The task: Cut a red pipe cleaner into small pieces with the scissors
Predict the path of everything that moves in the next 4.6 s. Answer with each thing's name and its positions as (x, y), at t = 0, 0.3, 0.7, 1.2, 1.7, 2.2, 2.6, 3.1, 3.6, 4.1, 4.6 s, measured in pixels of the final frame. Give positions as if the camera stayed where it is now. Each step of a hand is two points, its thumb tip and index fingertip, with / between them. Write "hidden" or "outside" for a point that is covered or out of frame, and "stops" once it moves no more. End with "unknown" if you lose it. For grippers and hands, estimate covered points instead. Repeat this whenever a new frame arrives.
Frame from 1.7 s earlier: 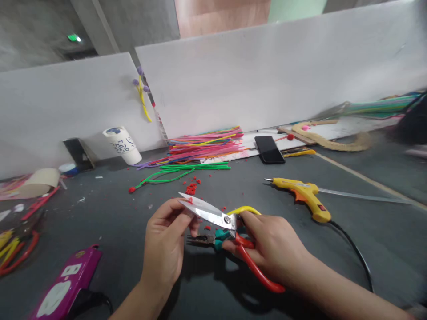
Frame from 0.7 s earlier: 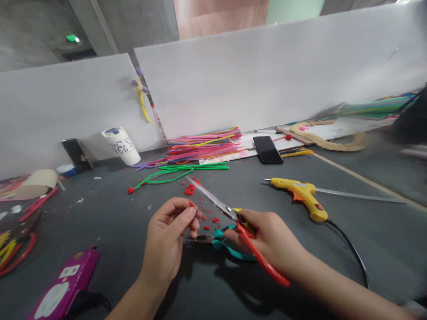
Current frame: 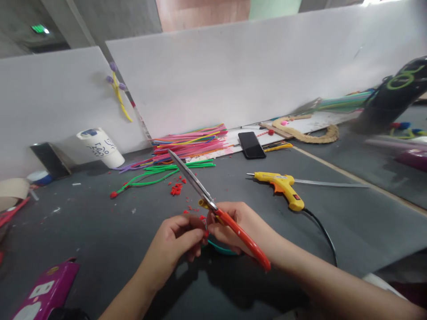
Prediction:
scissors with red and yellow handles: (215, 209) (219, 207) (220, 207) (218, 207) (221, 203) (217, 207) (223, 201) (225, 191) (220, 197) stops
small red pipe cleaner piece: (206, 235) (207, 236) (205, 231) (204, 232) (204, 232) (202, 231) (204, 232) (165, 195) (169, 194) hidden hidden
left hand: (205, 231)/(206, 233) (207, 233)/(206, 239) (207, 232)/(205, 236) (202, 231)/(204, 238) (206, 230)/(201, 233) (203, 228)/(204, 230) (207, 231)/(203, 235) (165, 197)/(166, 202) (165, 193)/(169, 199) (183, 210)/(187, 212) (185, 212)/(185, 215)
right hand: (213, 233)/(215, 234) (211, 231)/(214, 230) (208, 228)/(210, 230) (209, 229)/(212, 232) (207, 219)/(212, 224) (213, 228)/(212, 230) (211, 215)/(215, 220) (216, 205)/(221, 211) (212, 211)/(221, 215) stops

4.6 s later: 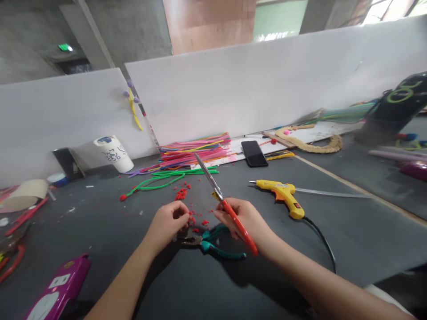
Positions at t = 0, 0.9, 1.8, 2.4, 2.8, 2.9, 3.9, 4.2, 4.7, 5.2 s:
scissors with red and yellow handles: (222, 201) (215, 209) (214, 214) (217, 213) (217, 221) (218, 222) (218, 226) (218, 225) (217, 225) (223, 218)
small red pipe cleaner piece: (190, 214) (206, 225) (210, 226) (204, 223) (179, 208) (180, 208) (177, 207) (177, 207) (176, 205) (196, 216)
left hand: (189, 215)/(189, 219) (207, 228)/(205, 227) (208, 233)/(212, 231) (205, 226)/(204, 224) (185, 212)/(184, 212) (183, 212)/(183, 212) (180, 211)/(178, 209) (179, 211)/(178, 209) (179, 211)/(178, 209) (197, 217)/(196, 217)
right hand: (216, 215)/(220, 219) (211, 223)/(216, 228) (216, 232)/(219, 232) (210, 226)/(219, 228) (211, 241)/(226, 230) (212, 243)/(227, 232) (212, 242)/(229, 237) (212, 241)/(230, 238) (214, 237)/(230, 238) (217, 228)/(227, 236)

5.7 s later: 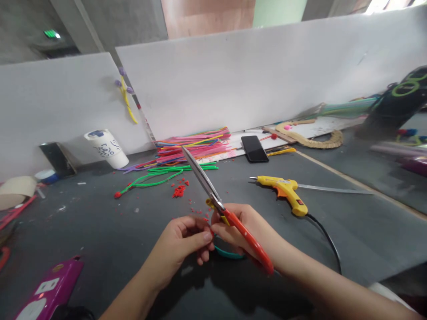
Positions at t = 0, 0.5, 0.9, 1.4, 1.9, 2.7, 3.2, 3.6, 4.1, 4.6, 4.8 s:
scissors with red and yellow handles: (223, 211) (219, 214) (216, 218) (219, 224) (220, 224) (219, 224) (218, 223) (219, 222) (220, 222) (221, 219) (228, 209)
small red pipe cleaner piece: (211, 231) (209, 227) (177, 204) (176, 205) (176, 205) (175, 205) (175, 205) (175, 205) (175, 207) (180, 209) (193, 214)
left hand: (213, 233)/(211, 237) (210, 237)/(212, 234) (179, 209)/(180, 209) (177, 213)/(176, 208) (178, 211)/(178, 209) (178, 212)/(179, 211) (177, 212)/(178, 211) (180, 212)/(181, 211) (180, 210)/(179, 210) (182, 211)/(180, 212) (195, 219)/(196, 221)
right hand: (213, 230)/(218, 233) (213, 230)/(221, 233) (210, 242)/(227, 230) (213, 247)/(233, 235) (214, 245)/(232, 235) (214, 240)/(234, 237) (215, 238)/(233, 234) (219, 236)/(234, 231) (217, 239)/(235, 233) (220, 232)/(237, 233) (221, 225)/(227, 231)

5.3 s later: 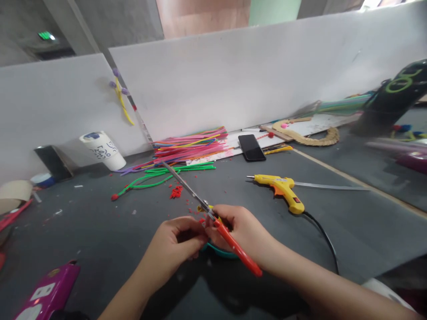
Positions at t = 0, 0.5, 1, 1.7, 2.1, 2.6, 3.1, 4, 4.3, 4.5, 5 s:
scissors with red and yellow handles: (214, 218) (210, 216) (216, 213) (217, 223) (217, 223) (216, 224) (217, 223) (216, 224) (220, 218) (226, 209) (219, 214)
small red pipe cleaner piece: (205, 227) (203, 224) (201, 222) (173, 209) (172, 208) (172, 209) (170, 208) (171, 206) (173, 208) (193, 216) (205, 230)
left hand: (206, 240)/(208, 241) (202, 236)/(213, 235) (200, 227)/(201, 228) (175, 214)/(173, 211) (175, 213)/(174, 210) (176, 212)/(174, 208) (174, 213)/(173, 209) (175, 211)/(175, 211) (177, 211)/(174, 212) (195, 220)/(193, 222) (207, 232)/(207, 228)
right hand: (213, 234)/(215, 235) (213, 234)/(217, 235) (207, 228)/(221, 231) (213, 242)/(228, 231) (210, 244)/(228, 232) (209, 245)/(227, 232) (212, 239)/(227, 231) (213, 237)/(229, 235) (214, 232)/(232, 236) (216, 223)/(224, 232) (217, 235)/(217, 236)

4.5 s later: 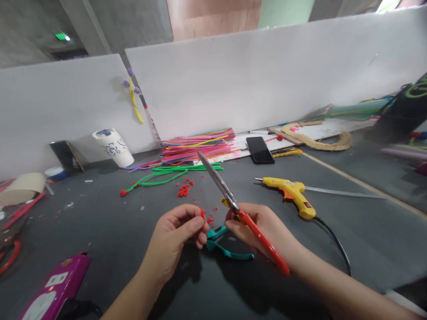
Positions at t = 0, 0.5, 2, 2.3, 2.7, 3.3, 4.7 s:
scissors with red and yellow handles: (236, 210) (228, 214) (220, 216) (233, 205) (223, 218) (228, 214) (223, 224)
small red pipe cleaner piece: (203, 214) (214, 229) hidden (213, 222) (215, 224) (197, 210) (180, 205)
left hand: (205, 218)/(203, 221) (217, 231)/(216, 227) (211, 234)/(216, 235) (210, 227)/(210, 234) (219, 235)/(217, 232) (196, 214)/(195, 214) (182, 208)/(182, 208)
right hand: (226, 223)/(233, 232) (226, 235)/(226, 235) (220, 233)/(224, 235) (226, 222)/(228, 222) (222, 234)/(227, 235) (217, 237)/(231, 227) (216, 238)/(234, 237)

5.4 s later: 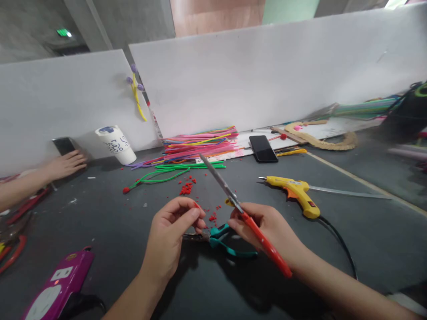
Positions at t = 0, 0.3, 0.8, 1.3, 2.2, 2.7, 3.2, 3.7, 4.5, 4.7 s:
scissors with red and yellow handles: (240, 210) (234, 207) (234, 210) (237, 205) (231, 212) (220, 218) (220, 218) (222, 216) (232, 201) (231, 199)
small red pipe cleaner piece: (196, 205) (219, 226) (223, 231) (218, 228) (195, 203) (183, 199) (183, 198) (187, 200) (178, 191) hidden
left hand: (200, 209)/(197, 210) (217, 231)/(218, 236) (222, 231)/(222, 233) (221, 229)/(217, 233) (197, 207)/(196, 206) (192, 204)/(187, 201) (192, 204)/(187, 201) (191, 203)/(189, 202) (176, 190)/(179, 193) (176, 191)/(178, 196)
right hand: (229, 222)/(242, 232) (224, 225)/(228, 227) (223, 229)/(226, 230) (226, 223)/(228, 224) (216, 231)/(231, 226) (211, 237)/(227, 224) (211, 238)/(227, 226) (216, 228)/(233, 232) (224, 211)/(243, 219) (224, 210)/(242, 218)

